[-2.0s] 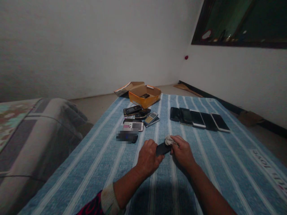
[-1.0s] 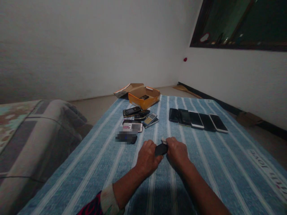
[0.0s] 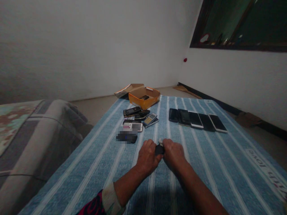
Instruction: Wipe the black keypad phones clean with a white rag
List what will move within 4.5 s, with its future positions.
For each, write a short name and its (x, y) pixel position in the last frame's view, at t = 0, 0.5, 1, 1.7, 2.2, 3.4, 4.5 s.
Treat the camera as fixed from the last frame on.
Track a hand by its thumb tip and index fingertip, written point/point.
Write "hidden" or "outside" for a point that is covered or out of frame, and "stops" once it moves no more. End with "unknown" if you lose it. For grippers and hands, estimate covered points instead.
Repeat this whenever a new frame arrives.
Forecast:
white rag: (161, 143) (160, 141) (160, 142) (159, 140) (164, 145) (167, 139) (160, 140)
right hand: (165, 145)/(164, 146) (164, 144)/(163, 144) (164, 144)/(162, 144) (164, 141)/(162, 141) (169, 146)/(165, 149) (171, 141)/(167, 141) (166, 142)/(163, 142)

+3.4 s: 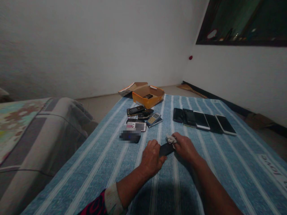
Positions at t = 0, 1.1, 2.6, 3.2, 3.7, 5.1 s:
white rag: (171, 140) (164, 140) (166, 148) (165, 147) (160, 149) (165, 150)
left hand: (164, 157)/(162, 153) (164, 156)/(162, 153) (163, 149)/(163, 148) (164, 148)/(161, 147) (163, 145)/(157, 145) (163, 146)/(162, 149)
right hand: (175, 142)/(171, 142) (170, 143)/(166, 143) (166, 144)/(165, 145) (171, 146)/(165, 141) (165, 149)/(161, 145) (167, 146)/(168, 145)

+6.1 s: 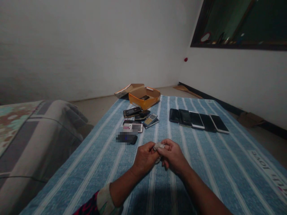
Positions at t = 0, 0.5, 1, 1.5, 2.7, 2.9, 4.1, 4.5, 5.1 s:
black keypad phone: hidden hidden hidden hidden hidden (165, 143) (161, 151) stops
white rag: (159, 149) (161, 147) (159, 146) (159, 148) (161, 153) (161, 153) (163, 147) (162, 149) (163, 144)
left hand: (160, 151)/(158, 153) (161, 149)/(159, 145) (159, 151)/(159, 145) (161, 151)/(160, 146) (160, 153)/(162, 150) (160, 152)/(163, 150) (162, 158)/(159, 152) stops
right hand: (159, 148)/(161, 148) (164, 141)/(161, 143) (162, 144)/(161, 147) (161, 147)/(163, 146) (161, 152)/(161, 148) (161, 153)/(157, 153) (167, 149)/(164, 150) (165, 149)/(163, 151) (166, 146)/(164, 147)

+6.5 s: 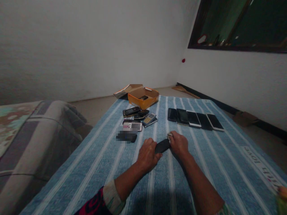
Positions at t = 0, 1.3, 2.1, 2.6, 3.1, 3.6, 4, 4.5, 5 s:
white rag: (170, 136) (165, 142) (169, 136) (167, 142) (165, 138) (164, 140) (166, 141) (167, 143) (163, 143)
right hand: (170, 135)/(169, 136) (165, 141)/(165, 143) (169, 135)/(167, 136) (168, 141)/(167, 142) (166, 137)/(165, 138) (164, 139)/(163, 141) (165, 140)/(166, 144) (166, 142)/(166, 144) (163, 142)/(162, 144)

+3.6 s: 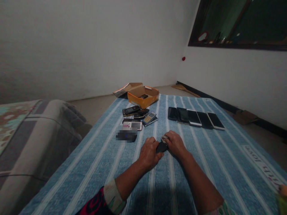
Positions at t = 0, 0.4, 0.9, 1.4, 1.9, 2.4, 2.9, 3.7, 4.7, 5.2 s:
black keypad phone: (161, 146) (162, 147) (161, 147) (160, 147) (160, 147) (158, 148) (157, 148) stops
white rag: (165, 139) (167, 141) (167, 142) (163, 142) (162, 141) (163, 143) (156, 150) (153, 148) (156, 150) (155, 147)
left hand: (161, 154)/(160, 150) (161, 154)/(160, 150) (162, 154)/(160, 150) (161, 154)/(160, 148) (161, 154)/(160, 148) (155, 157)/(153, 150) (157, 156)/(154, 151) (155, 152)/(153, 151) stops
right hand: (164, 138)/(163, 140) (165, 139)/(166, 143) (167, 141)/(167, 143) (163, 141)/(162, 143) (163, 139)/(163, 142) (162, 142)/(162, 144) (160, 147)/(158, 149) (157, 146)/(155, 149) (157, 148)/(155, 151) (158, 146)/(156, 148)

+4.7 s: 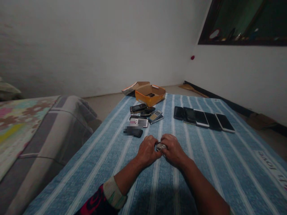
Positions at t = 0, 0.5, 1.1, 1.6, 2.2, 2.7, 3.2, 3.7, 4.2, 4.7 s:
white rag: (161, 147) (159, 143) (160, 146) (162, 139) (165, 140) (169, 137) (167, 140) (167, 136) stops
right hand: (162, 145)/(159, 148) (162, 143)/(160, 145) (161, 146)/(158, 146) (164, 140)/(163, 140) (166, 140)/(165, 141) (171, 136)/(170, 138) (168, 139)/(167, 141) (170, 137)/(168, 139) stops

